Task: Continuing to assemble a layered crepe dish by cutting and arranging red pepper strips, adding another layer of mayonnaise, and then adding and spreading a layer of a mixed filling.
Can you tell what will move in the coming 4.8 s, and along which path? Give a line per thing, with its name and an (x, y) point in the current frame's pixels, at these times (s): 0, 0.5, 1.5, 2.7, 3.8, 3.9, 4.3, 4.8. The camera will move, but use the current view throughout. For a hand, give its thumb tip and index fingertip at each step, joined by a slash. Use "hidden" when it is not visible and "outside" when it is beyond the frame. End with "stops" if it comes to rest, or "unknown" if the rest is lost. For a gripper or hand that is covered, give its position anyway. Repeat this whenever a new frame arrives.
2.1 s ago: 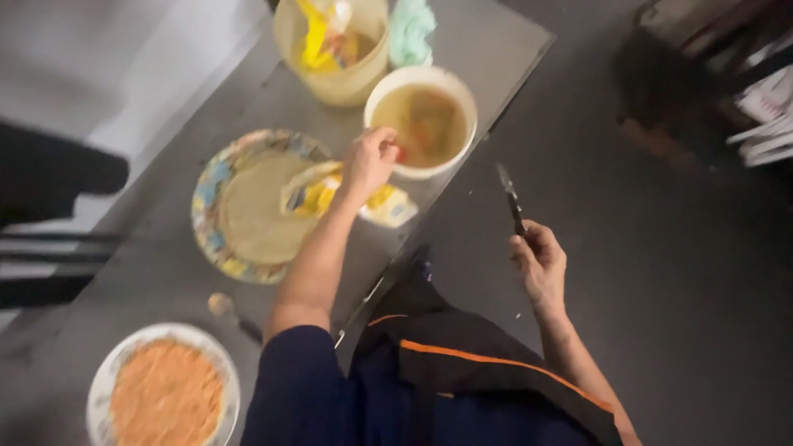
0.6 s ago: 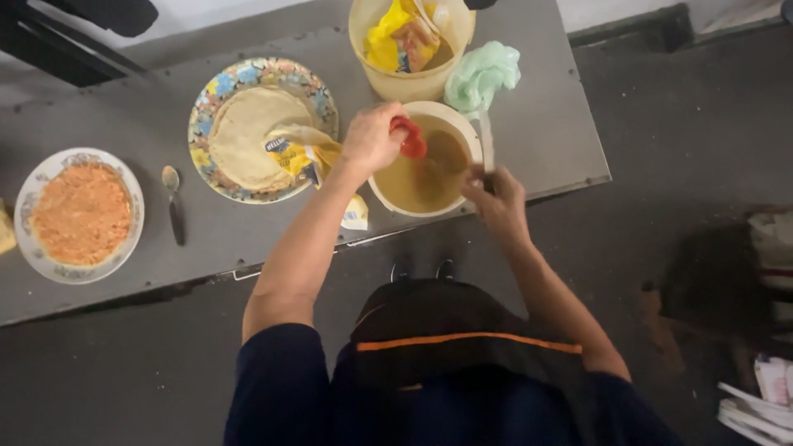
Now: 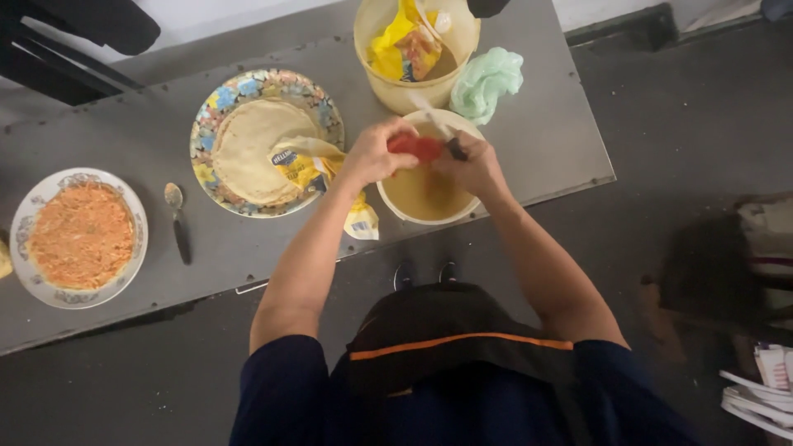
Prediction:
black-handled knife: (441, 129) (427, 121) (451, 134) (505, 126) (241, 236) (225, 240) (215, 254) (215, 253)
red pepper piece: (416, 147) (424, 151) (446, 160) (468, 132) (206, 257) (202, 259) (209, 253) (218, 252)
left hand: (419, 169)/(418, 141) (429, 155)/(422, 145) (437, 167)/(436, 152) (472, 134)/(463, 130) (202, 249)/(202, 250) (194, 255)/(194, 257) (201, 250)/(197, 256) (208, 248)/(204, 252)
right hand: (429, 160)/(441, 149) (432, 153)/(444, 143) (456, 160)/(459, 149) (480, 126)/(490, 120) (258, 248)/(258, 223) (246, 251)/(240, 231) (232, 267)/(216, 252) (231, 261)/(216, 249)

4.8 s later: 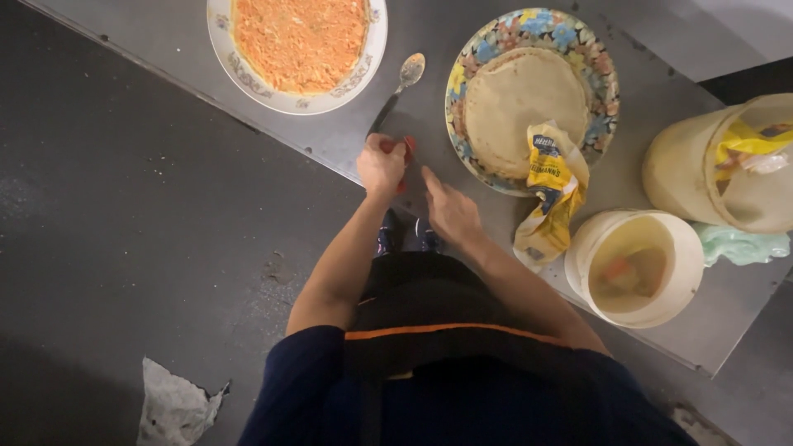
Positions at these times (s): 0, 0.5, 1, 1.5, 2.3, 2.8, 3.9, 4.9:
black-handled knife: (421, 171) (427, 181) (412, 161) (427, 182) (414, 162) (419, 174) (419, 173) (426, 189)
left hand: (400, 146)/(389, 143) (397, 146)/(389, 143) (395, 150)/(391, 145) (396, 147)/(395, 141) (403, 166)/(407, 156) (402, 165)/(407, 155) (404, 182)/(402, 169) (396, 184)/(404, 173)
right hand: (431, 193)/(424, 167) (444, 212)/(436, 188) (426, 189)/(420, 167) (444, 218)/(438, 195) (428, 192)/(422, 171) (433, 205)/(426, 183) (438, 205)/(431, 184) (451, 224)/(442, 201)

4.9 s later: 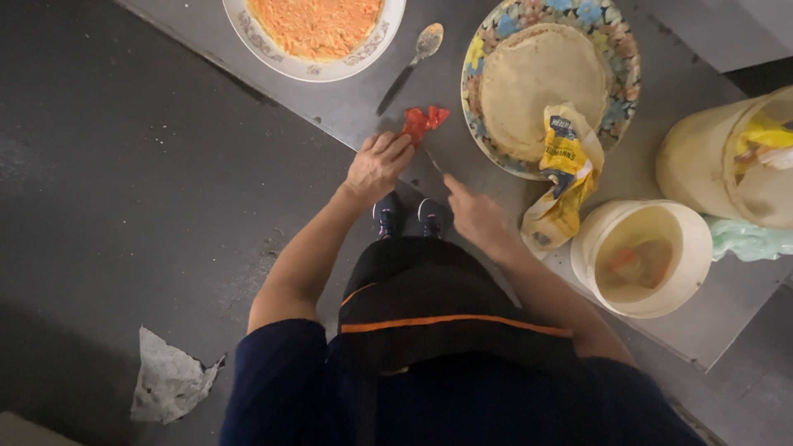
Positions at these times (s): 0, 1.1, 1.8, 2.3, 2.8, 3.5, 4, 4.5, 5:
black-handled knife: (436, 166) (412, 147) (499, 193) (459, 188) (408, 166) (389, 152) (432, 108) (415, 114) (415, 114)
red pepper piece: (406, 141) (394, 146) (466, 162) stops
bunch of cut red pepper strips: (424, 120) (424, 120) (424, 120) (426, 126) (428, 132) (416, 98) (380, 83) (290, 9) outside
red pepper strip: hidden hidden hidden hidden hidden hidden hidden (334, 0) outside
left hand: (406, 159)/(414, 148) (406, 155)/(406, 152) (464, 181)/(473, 174) (419, 148)/(457, 124) (422, 133)/(438, 120) (415, 99)/(424, 80) (376, 71)/(384, 58) outside outside
right hand: (460, 203)/(452, 179) (433, 180)/(424, 158) (500, 220)/(507, 201) (475, 214)/(471, 206) (400, 184)/(406, 180) (388, 145)/(401, 139) (406, 110)/(418, 112) outside outside

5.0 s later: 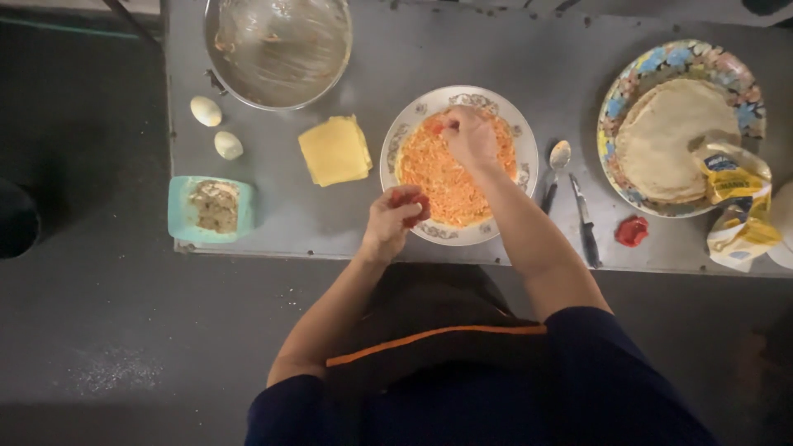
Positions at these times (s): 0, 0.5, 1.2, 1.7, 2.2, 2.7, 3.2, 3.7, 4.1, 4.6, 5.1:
bunch of cut red pepper strips: (413, 206) (433, 175) (440, 165) (441, 171) (409, 172) (390, 174) (439, 187) (446, 196) (457, 202) (441, 185) (423, 194)
red pepper strip: hidden hidden hidden hidden hidden hidden (458, 175) (488, 167) hidden hidden hidden
left hand: (421, 207)/(415, 187) (453, 172)/(441, 157) (444, 161)/(446, 151) (454, 163)/(449, 159) (417, 158)/(415, 151) (396, 164)/(394, 156) (449, 174)/(446, 165) (453, 185)/(459, 178) (466, 193)/(465, 184) (455, 174)/(450, 169) (429, 189)/(426, 173)
right hand: (444, 132)/(445, 128) (449, 170)/(449, 161) (483, 142)/(487, 135) (449, 164)/(455, 157) (426, 169)/(432, 162) (420, 158)/(420, 147) (452, 177)/(458, 172) (491, 169)/(493, 164) (465, 191)/(468, 179) (458, 175)/(458, 169) (453, 175)/(460, 175)

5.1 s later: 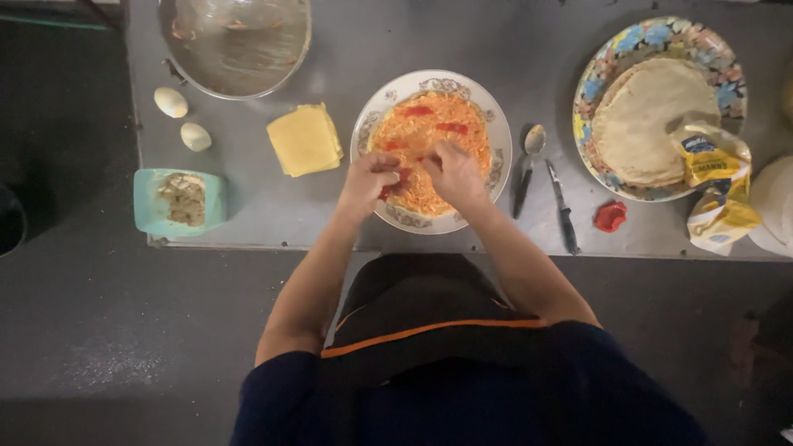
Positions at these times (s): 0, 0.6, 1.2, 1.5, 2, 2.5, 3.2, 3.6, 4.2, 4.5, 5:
yellow mayonnaise pouch: (716, 183) (716, 183) (716, 183) (716, 183) (716, 183) (716, 183) (716, 183) (716, 183) (689, 178) (692, 190) (686, 184)
red pepper strip: (424, 159) (406, 174) (428, 160) stops
left hand: (398, 177)/(396, 161) (390, 172)/(388, 164) (430, 190)/(434, 168) (425, 192)/(434, 180) (445, 210)/(454, 199) (450, 211)/(466, 190) (450, 205)/(457, 188) (502, 189)/(516, 168) (717, 188)/(700, 179) (753, 175)/(728, 172) (719, 130)/(730, 148)
right hand: (422, 162)/(430, 162) (399, 184)/(405, 174) (430, 197)/(434, 187) (446, 188)/(448, 182) (450, 185)/(461, 180) (460, 184)/(469, 181) (457, 181)/(467, 181) (547, 196)/(553, 193) (717, 192)/(782, 134) (712, 198)/(765, 148) (717, 167)/(751, 129)

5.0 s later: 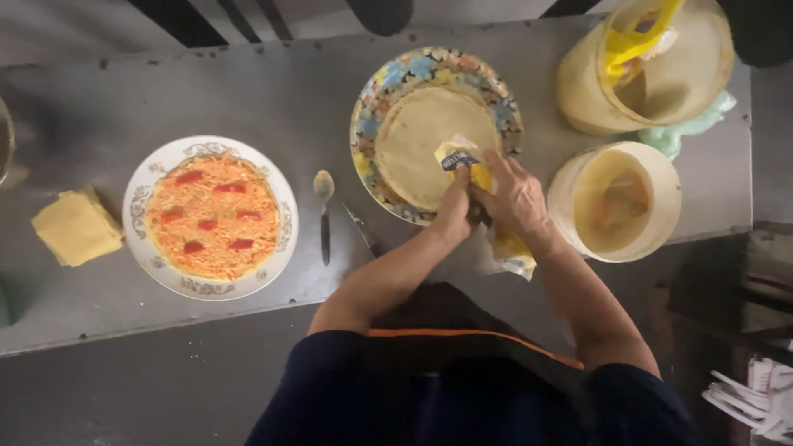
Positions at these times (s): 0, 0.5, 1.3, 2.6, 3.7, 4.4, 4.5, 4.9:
yellow mayonnaise pouch: (483, 201) (479, 203) (474, 203) (509, 218) (572, 191) (564, 202) stops
small white bucket of peppers in brine: (615, 202) (615, 202) (615, 202) (625, 199) (658, 184) stops
left hand: (466, 155)/(488, 168) (460, 144)/(475, 169) (461, 161)/(475, 175) (491, 173)/(507, 189) (571, 188)/(559, 162) (312, 255)/(300, 241) (314, 258)/(301, 241) (344, 257)/(342, 260)
right hand: (467, 192)/(483, 152) (460, 181)/(463, 154) (461, 189)/(460, 170) (567, 216)/(577, 202) (569, 215)/(599, 193) (338, 247)/(340, 230) (315, 237)/(330, 223) (337, 218)/(340, 204)

